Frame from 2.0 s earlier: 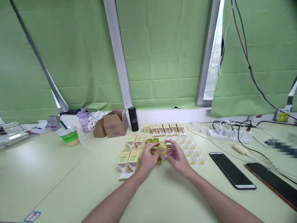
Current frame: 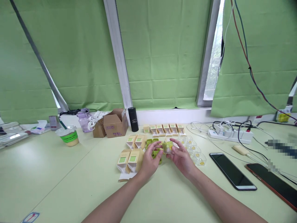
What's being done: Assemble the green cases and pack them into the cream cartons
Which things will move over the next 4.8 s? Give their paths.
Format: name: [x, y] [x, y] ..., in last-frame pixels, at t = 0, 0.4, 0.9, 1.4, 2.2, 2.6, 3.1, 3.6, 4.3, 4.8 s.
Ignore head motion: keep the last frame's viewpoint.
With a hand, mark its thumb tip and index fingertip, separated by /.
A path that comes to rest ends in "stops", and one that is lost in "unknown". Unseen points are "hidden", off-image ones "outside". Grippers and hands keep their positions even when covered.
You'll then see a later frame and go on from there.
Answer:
clear plastic case base: [168, 148] [167, 148] [167, 150] [168, 164] [169, 167] stops
green case lid: [167, 146] [165, 147] [165, 150] [168, 159] [169, 163] stops
cream carton with green label: [154, 129] [154, 129] [154, 129] [154, 129] [154, 129] [154, 129] [154, 129] [154, 126] [173, 132] [174, 135]
left hand: [163, 150]/[161, 143] [166, 153]/[162, 142] [166, 155]/[164, 144] [170, 168]/[171, 156] [171, 166]/[171, 154] [156, 139]/[157, 139] [162, 134]/[157, 139] [157, 129]/[156, 125] [160, 166]/[166, 152] [165, 148]/[160, 134]
right hand: [172, 147]/[171, 140] [166, 154]/[171, 140] [167, 156]/[169, 141] [176, 147]/[177, 140] [176, 146]/[177, 140] [176, 146]/[176, 141] [175, 146]/[175, 141] [175, 146]/[175, 141] [176, 136]/[172, 137] [173, 142]/[171, 136]

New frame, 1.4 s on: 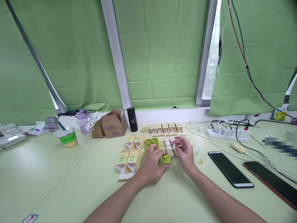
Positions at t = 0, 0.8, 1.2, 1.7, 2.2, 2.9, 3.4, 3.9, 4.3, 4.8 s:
cream carton with green label: [153, 129] [153, 129] [153, 129] [152, 129] [153, 126] [171, 132] [172, 135] [163, 145] [165, 152] [153, 143]
left hand: [169, 167]/[170, 155] [170, 165]/[170, 153] [155, 138]/[155, 139] [161, 133]/[156, 139] [156, 128]/[155, 124] [159, 165]/[165, 151] [163, 147]/[159, 134] [160, 150]/[160, 139] [157, 152]/[160, 145] [157, 150]/[152, 138]
right hand: [175, 146]/[176, 139] [175, 145]/[175, 140] [174, 146]/[175, 140] [174, 145]/[174, 141] [174, 145]/[173, 141] [174, 135]/[171, 137] [171, 142]/[170, 136] [171, 149]/[169, 136] [174, 146]/[172, 138] [173, 146]/[171, 139]

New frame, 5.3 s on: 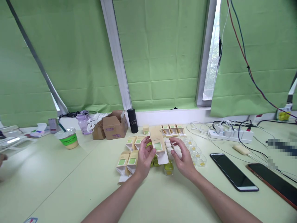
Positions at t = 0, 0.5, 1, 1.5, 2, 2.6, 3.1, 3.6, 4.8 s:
cream carton with green label: [157, 142] [161, 142] [162, 141] [161, 143] [161, 143] [162, 144] [165, 143] [162, 145] [160, 145]
left hand: [155, 148]/[150, 137] [156, 147]/[152, 140] [158, 151]/[155, 140] [160, 152]/[158, 143] [161, 151]/[160, 144] [162, 152]/[161, 145] [168, 164]/[161, 140] [162, 155]/[158, 142] [160, 152]/[157, 144]
right hand: [172, 149]/[169, 140] [170, 151]/[164, 144] [171, 148]/[166, 142] [168, 153]/[165, 143] [168, 152]/[165, 144] [168, 151]/[165, 145] [170, 149]/[167, 142] [169, 151]/[165, 144] [167, 156]/[164, 146]

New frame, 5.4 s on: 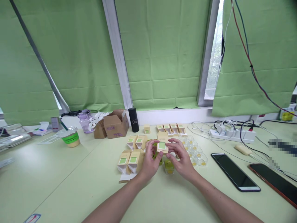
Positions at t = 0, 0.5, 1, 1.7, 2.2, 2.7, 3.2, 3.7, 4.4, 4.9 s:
clear plastic case base: [169, 170] [169, 170] [169, 170] [169, 170] [168, 170] [173, 157] [179, 148] [180, 147] [180, 145] [173, 150]
green case lid: [169, 165] [169, 165] [169, 165] [169, 165] [168, 164] [173, 153] [180, 142] [181, 141] [181, 140] [175, 146]
cream carton with green label: [162, 144] [162, 144] [162, 143] [157, 141] [157, 143] [158, 147] [171, 166] stops
left hand: [163, 151]/[159, 143] [162, 149]/[159, 144] [163, 150]/[159, 142] [159, 146]/[156, 141] [158, 145]/[153, 137] [157, 149]/[154, 142] [168, 171]/[167, 158] [166, 167]/[167, 165] [164, 159]/[165, 151] [160, 162]/[165, 148]
right hand: [168, 153]/[165, 146] [168, 152]/[165, 147] [167, 151]/[165, 144] [167, 156]/[163, 143] [170, 168]/[166, 161] [173, 159]/[171, 152] [178, 145]/[179, 139] [180, 143]/[181, 138] [183, 143]/[184, 137] [178, 151]/[176, 142]

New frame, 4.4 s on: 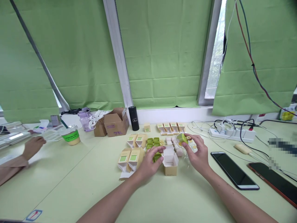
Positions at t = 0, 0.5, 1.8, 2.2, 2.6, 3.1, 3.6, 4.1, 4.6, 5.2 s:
clear plastic case base: [180, 143] [173, 148] [171, 159] [170, 164] hidden hidden hidden hidden hidden hidden
green case lid: [182, 139] [176, 145] [173, 155] [170, 159] [170, 161] stops
left hand: [164, 157]/[165, 149] [160, 160]/[165, 146] [160, 161]/[165, 147] [160, 161]/[165, 147] [160, 161]/[165, 147] [160, 161]/[165, 147] [161, 158]/[165, 147] [165, 156]/[165, 146] [167, 157]/[165, 147] [167, 158]/[165, 147]
right hand: [183, 142]/[184, 135] [178, 149]/[177, 141] [173, 160]/[170, 153] [171, 164]/[172, 160] [173, 157]/[171, 161] [172, 159]/[171, 163] [179, 149]/[175, 149] [177, 154]/[175, 147] [174, 155]/[174, 147] [173, 156]/[173, 148]

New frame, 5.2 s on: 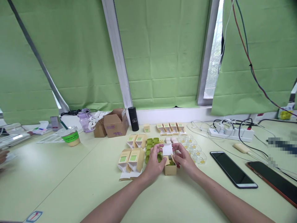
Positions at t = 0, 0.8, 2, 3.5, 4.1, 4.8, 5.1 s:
left hand: [167, 158]/[164, 147] [168, 157]/[163, 149] [165, 162]/[166, 161] [165, 165]/[168, 163] [160, 164]/[169, 153] [162, 162]/[166, 157] [172, 169]/[174, 160]
right hand: [172, 156]/[173, 148] [171, 157]/[171, 149] [176, 163]/[175, 163] [177, 167]/[176, 167] [177, 168]/[171, 157] [183, 152]/[176, 147] [183, 153]/[176, 146]

